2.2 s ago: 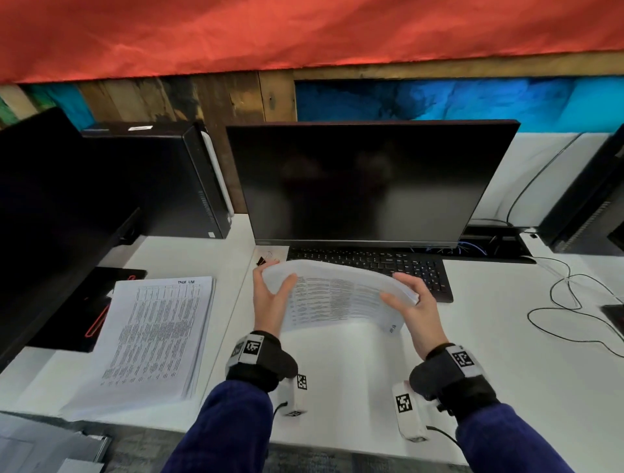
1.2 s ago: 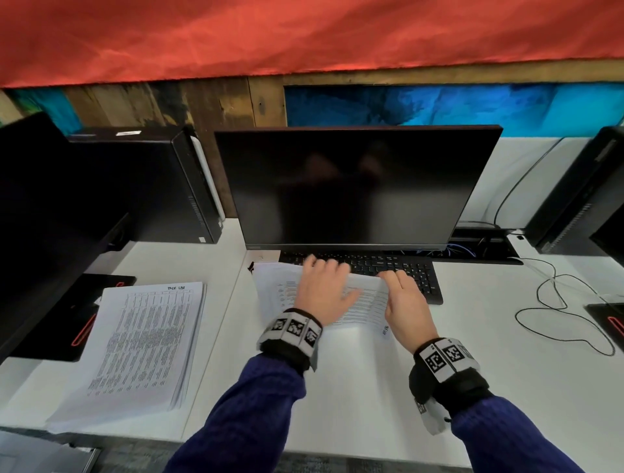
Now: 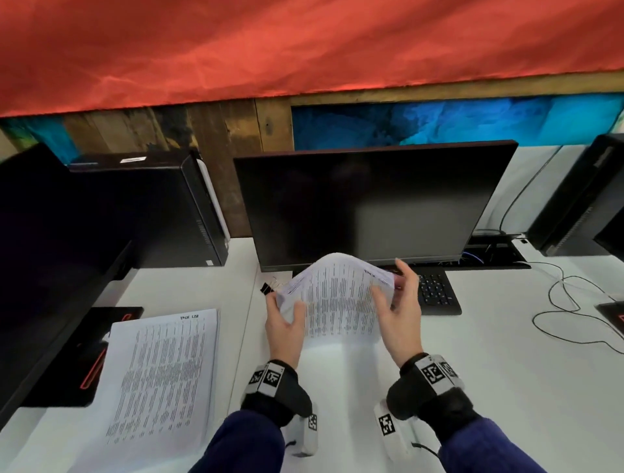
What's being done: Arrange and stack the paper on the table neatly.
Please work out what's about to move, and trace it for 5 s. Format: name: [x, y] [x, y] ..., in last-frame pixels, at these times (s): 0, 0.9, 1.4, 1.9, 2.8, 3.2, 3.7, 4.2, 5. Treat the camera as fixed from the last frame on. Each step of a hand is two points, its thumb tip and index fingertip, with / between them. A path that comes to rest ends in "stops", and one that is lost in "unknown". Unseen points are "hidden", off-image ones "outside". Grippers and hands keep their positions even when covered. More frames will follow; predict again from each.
left hand: [301, 301]/[289, 290] [299, 323]/[298, 310] [174, 356]/[174, 342] [120, 399]/[88, 401] [198, 371]/[188, 367] [229, 325]/[208, 307] [231, 310]/[216, 295] [240, 316]/[234, 301] [236, 316]/[236, 302]
right hand: [375, 287]/[393, 260] [370, 312]/[375, 294] [265, 347]/[260, 338] [197, 374]/[224, 359] [275, 373]/[273, 351] [278, 329]/[293, 293] [283, 309]/[294, 287] [296, 295]/[289, 268] [250, 282]/[244, 268]

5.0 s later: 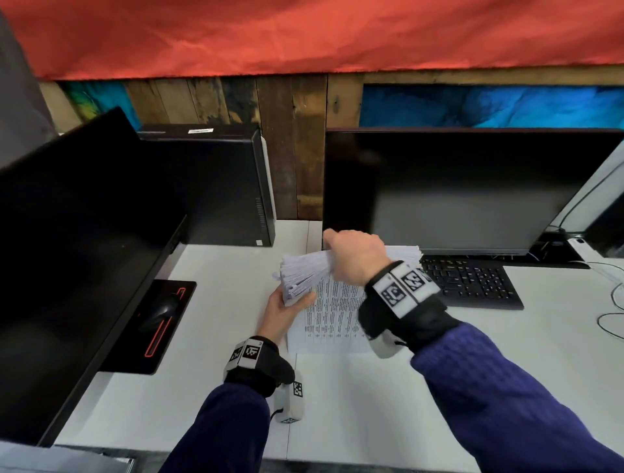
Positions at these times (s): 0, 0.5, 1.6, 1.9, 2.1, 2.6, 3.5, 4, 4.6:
left hand: [315, 295]/[310, 281] [304, 287]/[286, 280] [319, 299]/[304, 286] [302, 266]/[301, 281] [303, 266]/[302, 278] [304, 267]/[310, 272] [404, 310]/[391, 284] [401, 299]/[388, 284] [337, 297]/[323, 291]
right hand: [338, 260]/[329, 246] [389, 268]/[392, 261] [409, 302]/[427, 278] [415, 300]/[406, 279] [417, 301]/[406, 274] [416, 297]/[408, 273] [418, 310]/[423, 275] [405, 311]/[403, 294] [395, 279]/[385, 276]

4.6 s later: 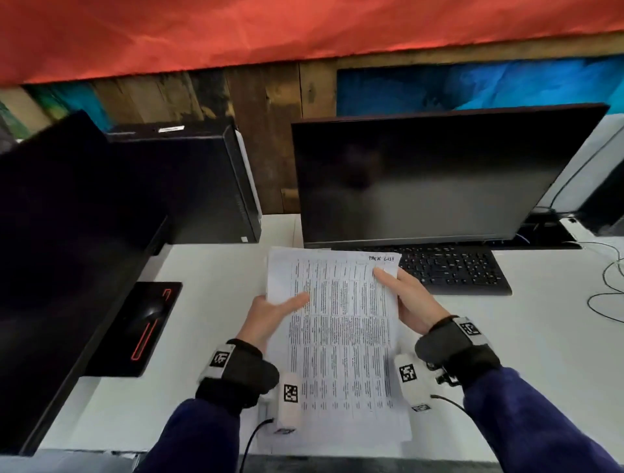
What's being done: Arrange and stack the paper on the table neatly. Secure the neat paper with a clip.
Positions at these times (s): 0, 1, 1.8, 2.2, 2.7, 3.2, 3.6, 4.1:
black binder clip: [305, 263] [305, 263] [305, 262] [302, 306] [302, 300] [301, 305] stops
left hand: [311, 294]/[299, 288] [290, 299]/[289, 302] stops
right hand: [373, 273]/[364, 269] [345, 303]/[360, 306] [312, 259]/[308, 260] [305, 302]/[302, 290] [305, 290]/[313, 299] [304, 291]/[309, 299] [301, 294]/[317, 287] [297, 296]/[311, 298]

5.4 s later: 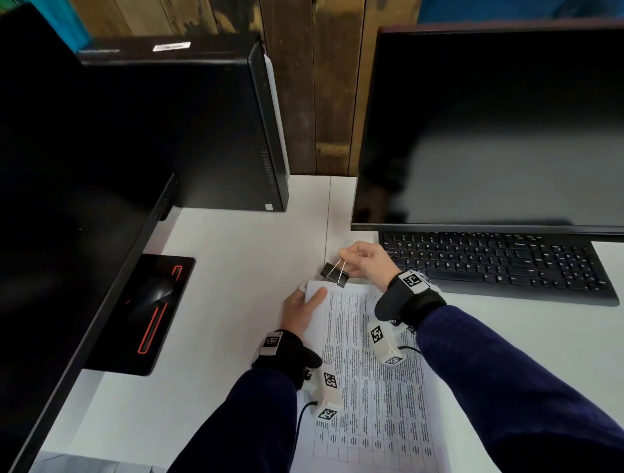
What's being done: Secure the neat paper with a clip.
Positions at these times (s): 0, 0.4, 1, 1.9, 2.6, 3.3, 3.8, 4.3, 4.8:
black binder clip: [335, 274] [337, 272] [332, 280] [329, 289] [332, 287] [334, 285] [275, 280] [288, 237] [293, 238]
left hand: [325, 290]/[323, 293] [325, 289]/[325, 291] [324, 289]/[324, 291] [319, 290]/[316, 296] [335, 284]/[332, 281] [323, 320]/[298, 313] [251, 355]/[248, 357] [251, 316]/[259, 299] [275, 328]/[250, 304]
right hand: [339, 252]/[342, 259] [340, 248]/[343, 256] [331, 255]/[337, 262] [328, 305]/[322, 301] [330, 255]/[332, 275] [437, 358]/[443, 343] [343, 348]/[366, 336] [341, 308]/[374, 300] [355, 359]/[373, 324]

